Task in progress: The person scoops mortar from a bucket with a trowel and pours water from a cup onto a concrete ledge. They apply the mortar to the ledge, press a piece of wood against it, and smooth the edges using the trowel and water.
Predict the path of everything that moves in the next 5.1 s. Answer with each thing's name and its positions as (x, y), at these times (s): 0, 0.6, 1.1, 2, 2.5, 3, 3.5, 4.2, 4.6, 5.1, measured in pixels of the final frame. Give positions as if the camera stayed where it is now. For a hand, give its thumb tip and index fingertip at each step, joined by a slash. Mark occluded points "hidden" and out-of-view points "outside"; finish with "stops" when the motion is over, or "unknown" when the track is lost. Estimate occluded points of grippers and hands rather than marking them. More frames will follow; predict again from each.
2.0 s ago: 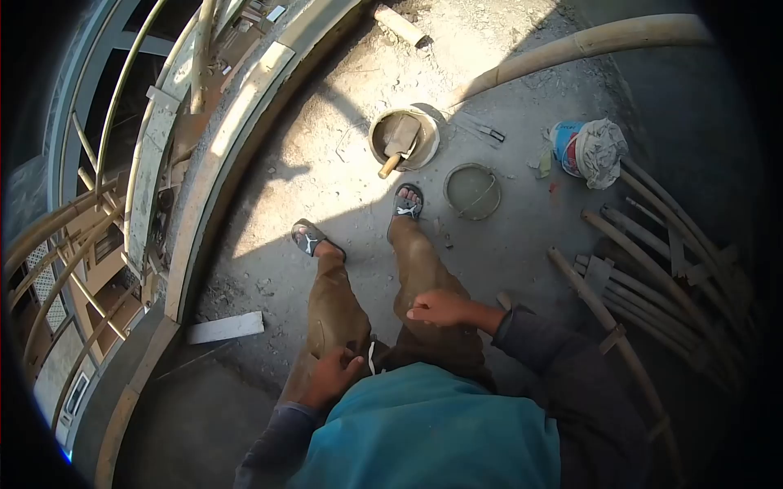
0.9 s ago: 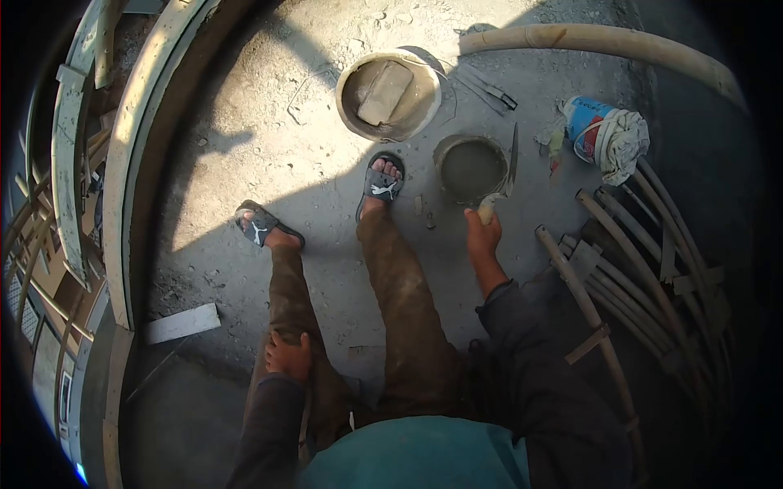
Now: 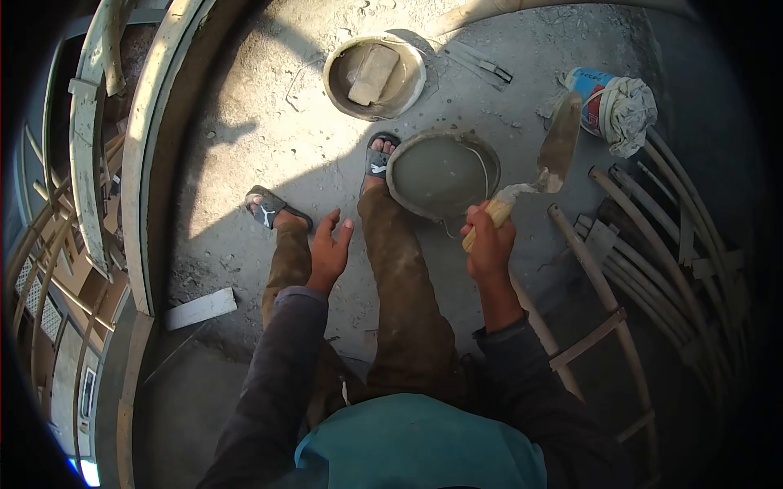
steel trowel with wooden handle: (538, 181) (305, 143) (283, 115) (306, 116) (321, 101) (375, 55) (377, 48) (214, 163) (231, 184) (273, 169)
dark mortar bucket with wire handle: (443, 175) (346, 149) (341, 134) (349, 137) (348, 135) (345, 125) (348, 118) (251, 151) stops
left hand: (349, 218)/(337, 207) (261, 192)/(298, 185) (259, 176)/(302, 174) (265, 177)/(315, 177) (279, 170)/(336, 167) (292, 159)/(337, 145) (302, 134)/(345, 120) (241, 291)/(228, 281) (263, 316)/(247, 309) (270, 313)/(257, 309)
right hand: (472, 206)/(479, 204) (331, 210)/(348, 190) (319, 177)/(333, 158) (332, 177)/(348, 161) (333, 166)/(352, 153) (349, 135)/(364, 123) (352, 122)/(362, 118) (225, 202)/(238, 186) (237, 216)/(243, 197) (282, 178)/(293, 157)

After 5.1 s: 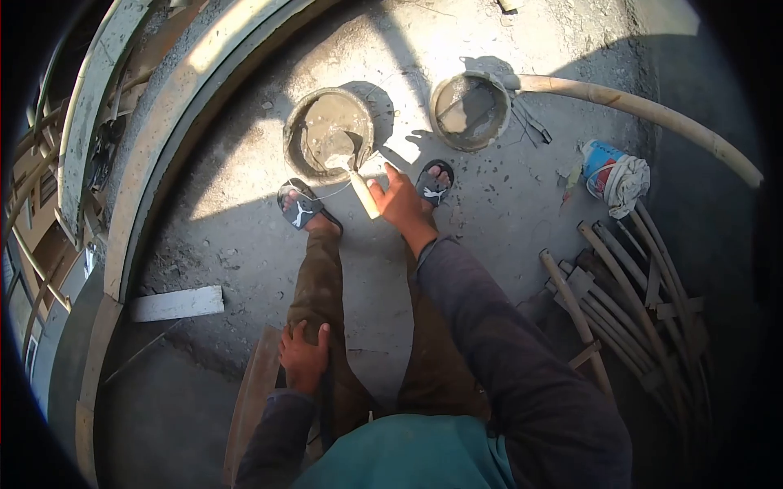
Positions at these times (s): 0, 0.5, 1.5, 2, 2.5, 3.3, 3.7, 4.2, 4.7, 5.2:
clear plastic cup: hidden hidden hidden hidden (457, 112) (301, 335) (127, 407) (84, 410) (84, 420) (75, 408)
rectangular plastering float: (478, 103) (473, 100) (500, 129) (500, 129) (500, 129) hidden hidden hidden hidden hidden
left hand: (327, 325)/(302, 319) (358, 319)/(331, 314) (368, 316)/(339, 313) unknown
right hand: (375, 179)/(389, 161) (448, 102)/(484, 116) (452, 110)/(458, 95) (445, 104)/(451, 87) (463, 121)/(465, 118) (351, 332)/(342, 335) (172, 403)/(112, 397) (96, 409)/(67, 406) (89, 418)/(74, 416) (86, 411)/(71, 407)

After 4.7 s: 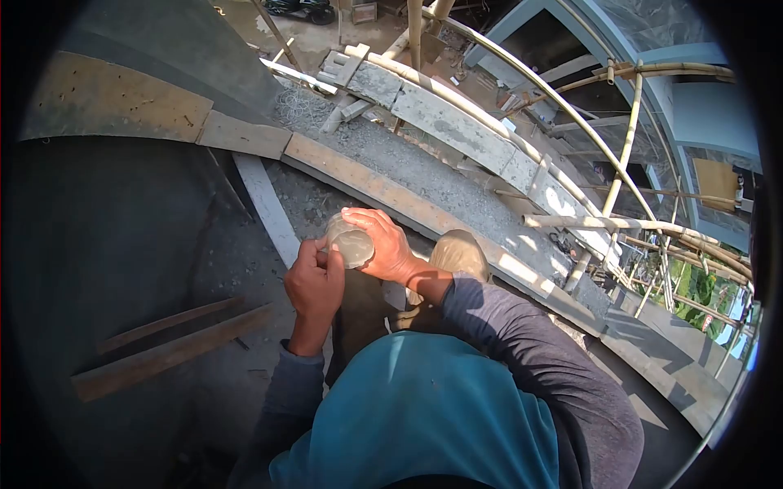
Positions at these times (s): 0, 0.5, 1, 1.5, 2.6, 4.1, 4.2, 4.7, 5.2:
clear plastic cup: (350, 242) (342, 207) (399, 154) (403, 136) (409, 138) hidden hidden (421, 138) (414, 140)
left hand: (332, 244)/(324, 238) (312, 230)/(298, 214) (340, 166)/(323, 173) (335, 163)/(317, 177) (352, 163)/(324, 170) (448, 214)/(423, 233) (448, 212)/(424, 234) (351, 172)/(333, 191) (336, 161)/(322, 176)
right hand: (347, 249)/(347, 213) (336, 228)/(327, 182) (399, 165)/(389, 142) (403, 147)/(396, 125) (404, 146)/(405, 127) (402, 143)/(399, 122) (403, 144)/(400, 124) (411, 146)/(408, 127) (410, 149)/(408, 130)

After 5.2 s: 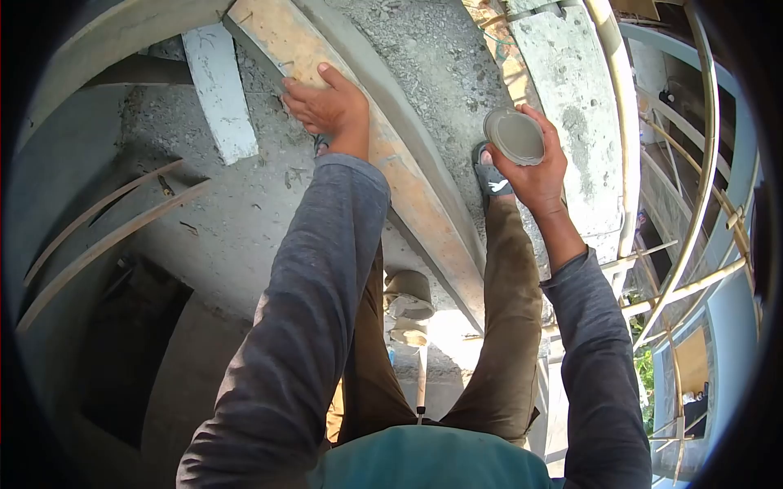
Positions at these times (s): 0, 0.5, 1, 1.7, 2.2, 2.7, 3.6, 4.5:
clear plastic cup: (515, 137) (478, 102) (434, 18) outside outside (376, 47) (407, 94) (363, 42)
left hand: (320, 62)/(283, 80) (300, 56)/(271, 84) stops
right hand: (490, 144)/(521, 105) (458, 113)/(483, 71) (415, 32)/outside (347, 6)/outside (387, 16)/outside (395, 57)/(370, 20) (432, 102)/(402, 65) (383, 51)/(359, 14)

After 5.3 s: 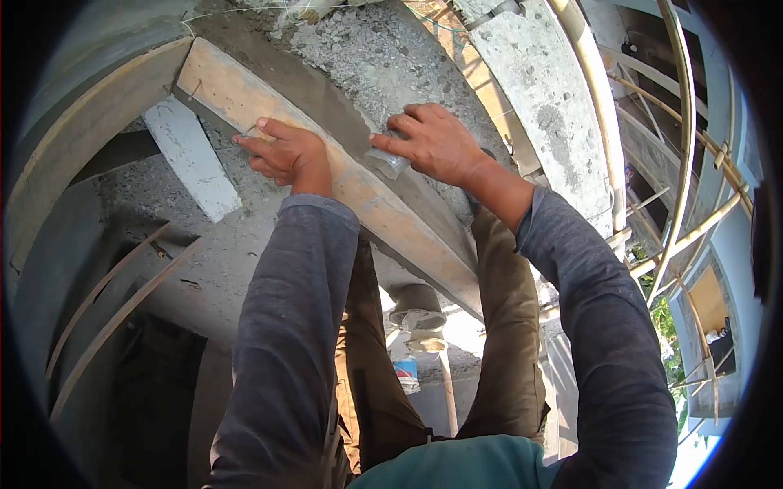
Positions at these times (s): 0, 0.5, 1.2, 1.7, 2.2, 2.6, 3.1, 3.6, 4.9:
clear plastic cup: (389, 159) (444, 154) (460, 216) (443, 203) (468, 195) (333, 13) (313, 57) (285, 38) (476, 193)
right hand: (413, 149)/(375, 134) (461, 168)/(448, 127) (477, 226)/(456, 195) (460, 191)/(435, 183) (475, 212)/(465, 173) (352, 29)/outside (332, 71)/(310, 27) (316, 34)/(272, 8) (476, 217)/(480, 170)

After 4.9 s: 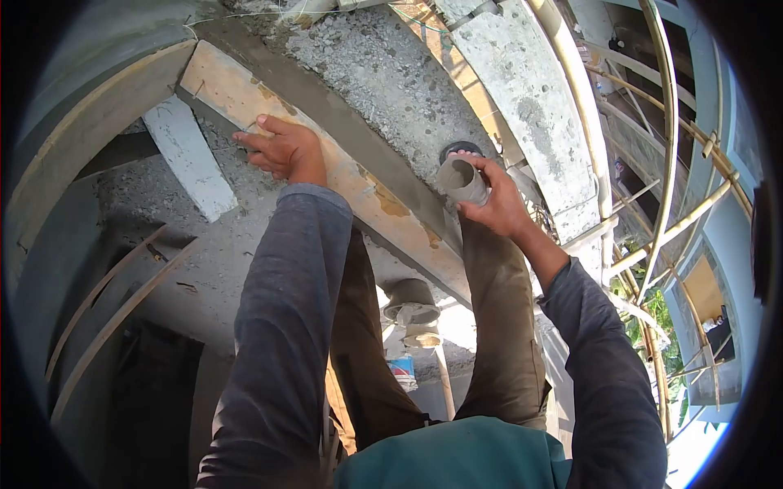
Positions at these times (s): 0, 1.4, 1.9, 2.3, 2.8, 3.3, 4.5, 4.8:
cement-stained white water bucket: (421, 336) (421, 336) (421, 336) (421, 336) (421, 336) (421, 336) (464, 406) (468, 422)
clear plastic cup: (461, 180) (554, 486) (487, 466) (407, 411) (416, 360) (427, 359) (486, 451) (497, 473)
rectangular plastering float: hidden hidden hidden hidden (427, 339) (427, 339) (466, 410) (471, 427)
left hand: (260, 114)/(234, 137) (112, 361)/(116, 328) (241, 343)/(242, 323) (290, 359)/(272, 326) (319, 363)/(315, 345) (329, 369)/(320, 357) unknown
right hand: (462, 203)/(464, 159) (546, 487)/(561, 483) (484, 472)/(504, 457) (410, 412)/(408, 406) (419, 359)/(417, 358) (428, 361)/(429, 357) (488, 456)/(489, 444) (498, 482)/(501, 465)

